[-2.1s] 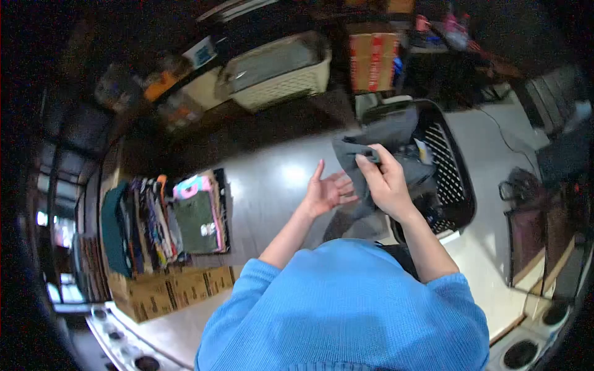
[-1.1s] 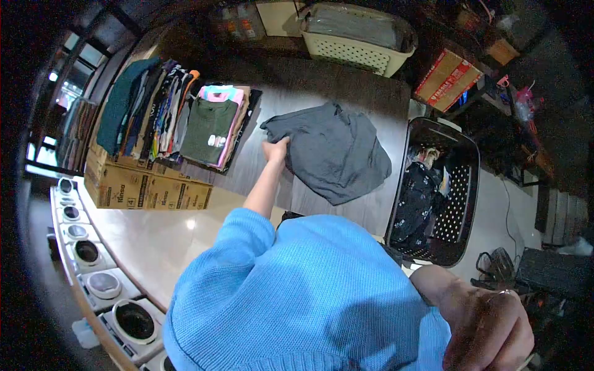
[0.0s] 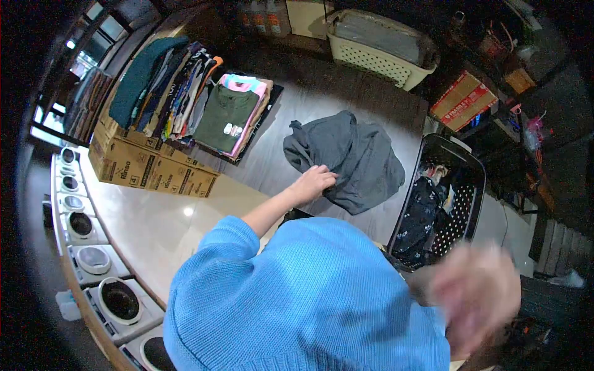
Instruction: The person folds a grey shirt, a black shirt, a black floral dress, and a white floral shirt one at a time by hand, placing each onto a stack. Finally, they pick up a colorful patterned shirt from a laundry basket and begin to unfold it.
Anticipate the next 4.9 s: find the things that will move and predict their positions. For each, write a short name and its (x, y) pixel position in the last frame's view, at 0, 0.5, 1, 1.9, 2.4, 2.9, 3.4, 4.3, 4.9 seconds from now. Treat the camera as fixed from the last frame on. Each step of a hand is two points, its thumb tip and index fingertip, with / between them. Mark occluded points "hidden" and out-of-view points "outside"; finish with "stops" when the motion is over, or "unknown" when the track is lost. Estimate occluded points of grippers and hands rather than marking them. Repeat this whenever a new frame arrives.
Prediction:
grey T-shirt with red and white graphic: (348, 160) (367, 173) (416, 153) (339, 147) (338, 150) (339, 100) (305, 84) (349, 2) (344, 132)
left hand: (325, 186)/(331, 184) (334, 181)/(342, 158) (355, 173)/(363, 163) (245, 165)/(243, 167) (256, 152)/(241, 148) (213, 65)/(218, 67) (183, 36)/(191, 29) outside (264, 167)/(244, 152)
right hand: (468, 335)/(464, 341) (420, 168)/(420, 154) (493, 63)/(499, 36) (384, 192)/(392, 181) (416, 204)/(416, 208) (532, 138)/(527, 130) (551, 133)/(551, 119) (564, 92)/(562, 82) (420, 216)/(425, 204)

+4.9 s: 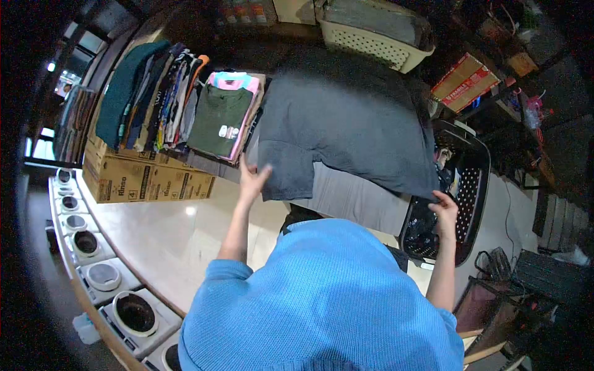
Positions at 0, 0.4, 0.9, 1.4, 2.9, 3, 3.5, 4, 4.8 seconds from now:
grey T-shirt with red and white graphic: (348, 125) (350, 138) (338, 155) (342, 146) (355, 143) (354, 142) (353, 144) (347, 140) (339, 126)
left hand: (266, 168)/(244, 154) (246, 191)/(250, 186) (265, 183)/(259, 178) (288, 142)/(273, 123) (313, 100)/(295, 92) (312, 100)/(296, 93) (310, 97)/(299, 93) (291, 80)/(282, 78) (298, 45)/(284, 29)
right hand: (430, 207)/(434, 193) (435, 210)/(436, 199) (408, 177)/(413, 172) (430, 117)/(427, 112) (446, 128)/(447, 125) (441, 126)/(441, 125) (450, 131)/(447, 129) (428, 135)/(434, 124) (451, 98)/(458, 95)

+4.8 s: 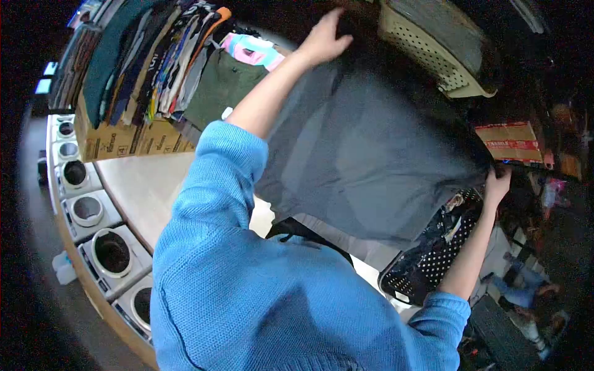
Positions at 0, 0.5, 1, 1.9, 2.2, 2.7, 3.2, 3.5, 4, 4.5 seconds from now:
grey T-shirt with red and white graphic: (367, 153) (355, 162) (356, 168) (345, 174) (351, 180) (393, 179) (414, 192) (343, 177) (347, 178) (363, 156)
left hand: (352, 36)/(340, 8) (269, 178)/(264, 163) (256, 177)/(242, 165) (254, 165)/(250, 164) (249, 171)/(246, 170) (250, 55)/(266, 64) unknown
right hand: (494, 166)/(501, 166) (414, 239)/(413, 246) (421, 247)/(419, 248) (433, 264)/(433, 267) (414, 276)/(414, 284) (541, 228)/(536, 234) (561, 302)/(568, 284) (440, 281)/(450, 270) (414, 280)/(418, 275) (441, 232)/(438, 231)

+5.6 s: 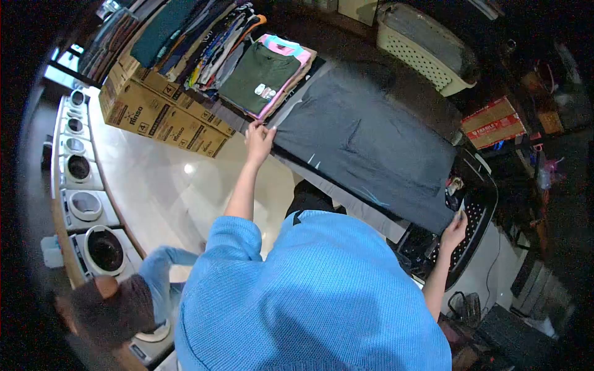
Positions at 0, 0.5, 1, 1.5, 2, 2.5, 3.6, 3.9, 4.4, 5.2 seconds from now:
grey T-shirt with red and white graphic: (369, 148) (358, 142) (356, 131) (362, 130) (368, 139) (366, 140) (359, 145) (353, 140) (375, 149) (363, 165)
left hand: (275, 129)/(267, 136) (308, 131)/(305, 113) (318, 126)/(320, 133) (298, 109)/(297, 112) (355, 81)/(348, 72) (309, 92)/(321, 91) (320, 122)/(318, 111) (329, 102)/(327, 92) (336, 116)/(336, 95) (320, 142)/(314, 120)
right hand: (456, 217)/(462, 212) (417, 177)/(424, 169) (346, 122)/(353, 118) (346, 151)/(344, 144) (430, 150)/(434, 143) (452, 200)/(455, 189) (349, 117)/(355, 119) (362, 126)/(366, 129) (405, 147)/(415, 146) (434, 195)/(426, 201)

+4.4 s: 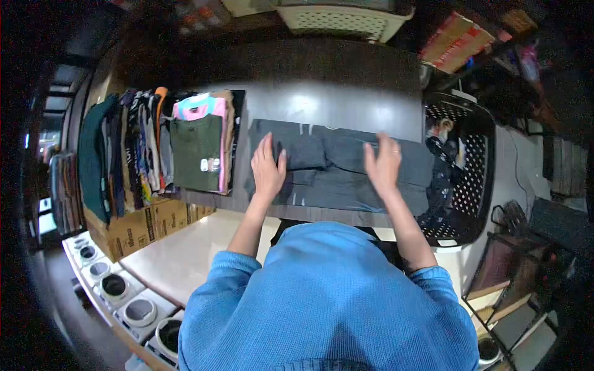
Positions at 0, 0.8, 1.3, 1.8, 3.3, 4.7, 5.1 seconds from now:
grey T-shirt with red and white graphic: (339, 167) (338, 173) (317, 181) (291, 168) (189, 136) (196, 144) (198, 138)
left hand: (283, 153)/(269, 134) (286, 181)/(268, 163) (254, 168)/(263, 165) (255, 174)/(259, 170) (158, 143)/(169, 128) (169, 188)/(163, 181) (231, 176)/(204, 165)
right hand: (369, 146)/(380, 137) (426, 163)/(421, 169) (362, 157)/(368, 151) (343, 165)/(361, 159) (159, 166)/(165, 150) (221, 173)/(224, 162) (349, 163)/(352, 157)

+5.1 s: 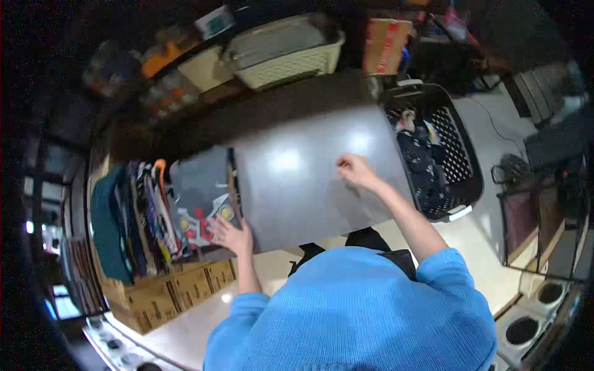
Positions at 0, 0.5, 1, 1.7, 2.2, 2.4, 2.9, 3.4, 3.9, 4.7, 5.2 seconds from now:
black dress with small floral pattern: (422, 167) (423, 162) (431, 151) (426, 184) stops
black shirt with pale blue and yellow print: (431, 133) (431, 133) (431, 133) (434, 119) (394, 116) (369, 116) (295, 159) (265, 154) (329, 166) (321, 176) (367, 164)
left hand: (243, 221)/(216, 216) (315, 196)/(288, 182) (424, 172)/(418, 162) (414, 164)/(413, 160) (376, 143)/(382, 147) (304, 159)/(306, 158) (265, 174)/(284, 174) (216, 170)/(218, 180) (291, 215)/(291, 221) (361, 211)/(356, 207) (291, 185)/(288, 185)
right hand: (338, 170)/(338, 165) (415, 172)/(416, 168) (444, 115)/(438, 123) (444, 122)/(438, 115) (421, 105)/(412, 104) (424, 99)/(415, 100) (287, 203)/(300, 203) (368, 96)/(351, 101) (391, 154)/(391, 151) (329, 177)/(334, 170) (455, 129)/(450, 128)

